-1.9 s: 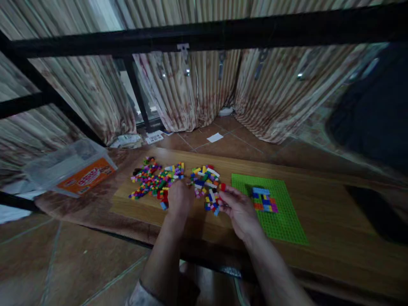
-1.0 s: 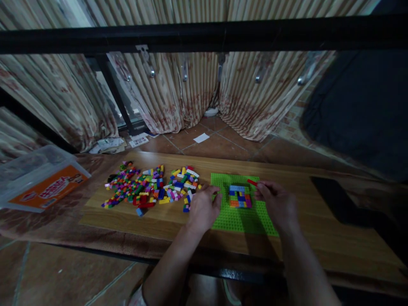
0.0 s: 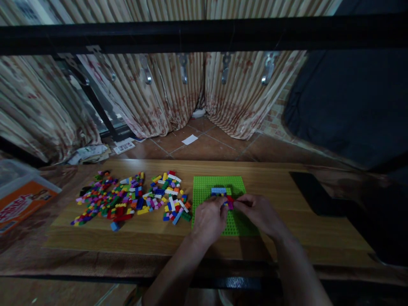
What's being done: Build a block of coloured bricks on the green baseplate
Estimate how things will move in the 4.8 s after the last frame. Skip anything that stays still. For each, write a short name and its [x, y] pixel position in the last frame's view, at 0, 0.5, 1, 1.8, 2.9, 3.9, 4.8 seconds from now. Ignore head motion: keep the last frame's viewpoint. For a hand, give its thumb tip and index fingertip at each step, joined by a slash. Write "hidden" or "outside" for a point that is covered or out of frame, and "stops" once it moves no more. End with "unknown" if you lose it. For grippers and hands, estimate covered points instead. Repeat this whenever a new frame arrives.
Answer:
long red brick: [231, 200] [230, 198] [231, 203] [236, 194] [218, 196] stops
left hand: [226, 207]/[230, 202] [227, 208]/[231, 201] [225, 208]/[230, 203] [219, 207]/[223, 201] [212, 205]/[213, 198] [215, 205]/[213, 196] [184, 196]/[188, 194]
right hand: [234, 203]/[233, 206] [230, 204]/[234, 211] [230, 201]/[232, 202] [236, 195]/[235, 196] [225, 192]/[226, 191] [219, 188]/[219, 187] [236, 182]/[234, 184]

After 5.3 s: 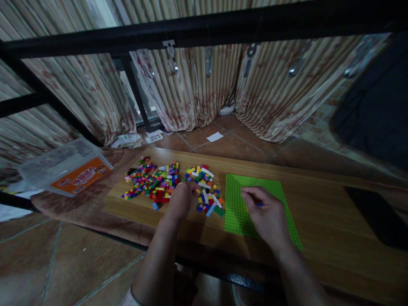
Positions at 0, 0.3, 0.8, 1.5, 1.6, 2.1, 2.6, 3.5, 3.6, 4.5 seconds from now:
small yellow brick: hidden hidden hidden [221, 189] [223, 189] [278, 193] [268, 198] stops
left hand: [194, 192]/[200, 190] [198, 194]/[203, 193] [199, 194]/[203, 194] [223, 188]/[220, 193] [226, 189]/[221, 192] [248, 197]/[244, 205] [247, 198]/[246, 202] [247, 201]/[245, 204] [246, 201]/[245, 204] [199, 170]/[200, 174]
right hand: [245, 194]/[239, 193] [229, 200]/[222, 198] [215, 188]/[214, 186] [221, 193]/[218, 189] [224, 194]/[220, 190] [278, 194]/[276, 194] [268, 198]/[268, 198] [267, 197]/[269, 198] [267, 198]/[269, 198] [279, 188]/[281, 189]

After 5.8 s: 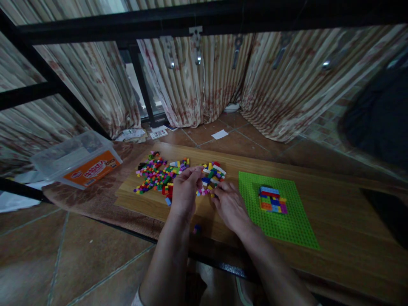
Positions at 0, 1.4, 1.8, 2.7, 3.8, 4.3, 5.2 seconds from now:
long white brick: hidden [224, 181] [239, 182] [235, 181] [235, 183] [236, 183] [255, 197]
left hand: [204, 170]/[204, 169] [229, 186]/[228, 179] [242, 189]/[242, 182] [241, 188]/[238, 182] [239, 188]/[237, 181] [242, 190]/[240, 185] [261, 194]/[258, 192]
right hand: [214, 197]/[210, 195] [229, 186]/[228, 184] [255, 186]/[253, 185] [287, 201]/[283, 202] [284, 198]/[287, 196] [281, 197]/[285, 196] [257, 197]/[254, 197]

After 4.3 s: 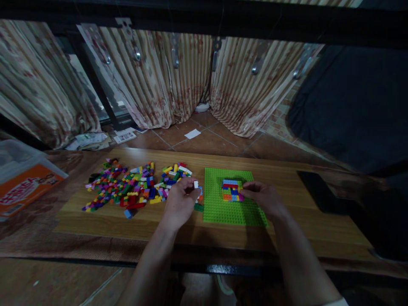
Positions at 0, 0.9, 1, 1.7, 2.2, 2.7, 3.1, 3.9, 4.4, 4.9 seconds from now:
long white brick: [196, 184] [212, 196] [212, 196] [170, 188] [168, 195] [167, 201] [172, 201] [173, 202] [173, 202] hidden
small dark blue brick: hidden [161, 237] [161, 237] [161, 237] [172, 218] [182, 200] [187, 201] [184, 207] [178, 214] [177, 211]
left hand: [202, 190]/[201, 185] [217, 192]/[216, 190] [217, 192]/[215, 189] [174, 181]/[176, 185] [152, 189]/[153, 194] [171, 204]/[177, 200] [173, 202]/[180, 198] [142, 191]/[147, 177] [147, 189]/[151, 178] [185, 190]/[182, 178]
right hand: [239, 191]/[243, 189] [215, 195]/[214, 195] [213, 196]/[212, 196] [210, 206]/[209, 208] [149, 243]/[149, 243] [183, 200]/[186, 197] [183, 203]/[186, 197] [181, 212]/[181, 207] [179, 217]/[174, 210] [187, 200]/[185, 202]

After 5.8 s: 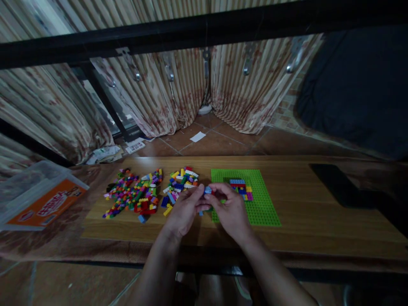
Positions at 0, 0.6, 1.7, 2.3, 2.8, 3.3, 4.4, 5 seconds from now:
small light blue brick: [208, 190] [212, 188] [206, 193] hidden hidden [200, 187] stops
dark blue brick: [203, 195] [203, 193] [203, 196] [189, 191] hidden hidden hidden hidden
small orange brick: hidden hidden hidden hidden [206, 201] hidden [207, 198] [243, 189]
left hand: [205, 186]/[208, 192] [201, 190]/[201, 189] [207, 194]/[204, 188] [189, 187]/[191, 186] [186, 191]/[189, 189] [181, 193]/[186, 190] [193, 200]/[199, 198] [192, 199]/[197, 197]
right hand: [208, 195]/[207, 189] [209, 194]/[206, 189] [207, 188]/[208, 193] [205, 188]/[208, 185] [205, 183]/[203, 178] [208, 198]/[202, 197] [210, 200]/[202, 197] [248, 190]/[241, 187]

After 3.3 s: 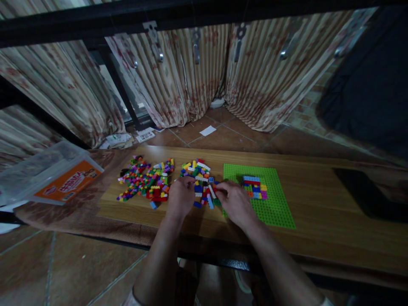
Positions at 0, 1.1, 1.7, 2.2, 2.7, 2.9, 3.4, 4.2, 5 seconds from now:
small orange brick: hidden [219, 192] [258, 185] stops
left hand: [193, 184]/[197, 181] [204, 192]/[210, 191] [203, 190]/[208, 189] [202, 190]/[206, 187] [202, 189]/[207, 188] [201, 190]/[207, 187] stops
right hand: [219, 191]/[214, 190] [222, 194]/[213, 190] [263, 188]/[255, 183] [267, 179]/[266, 176] [258, 179]/[263, 175] [258, 180]/[261, 175] [267, 176]/[269, 170] [217, 191]/[210, 189] [219, 193]/[213, 191]

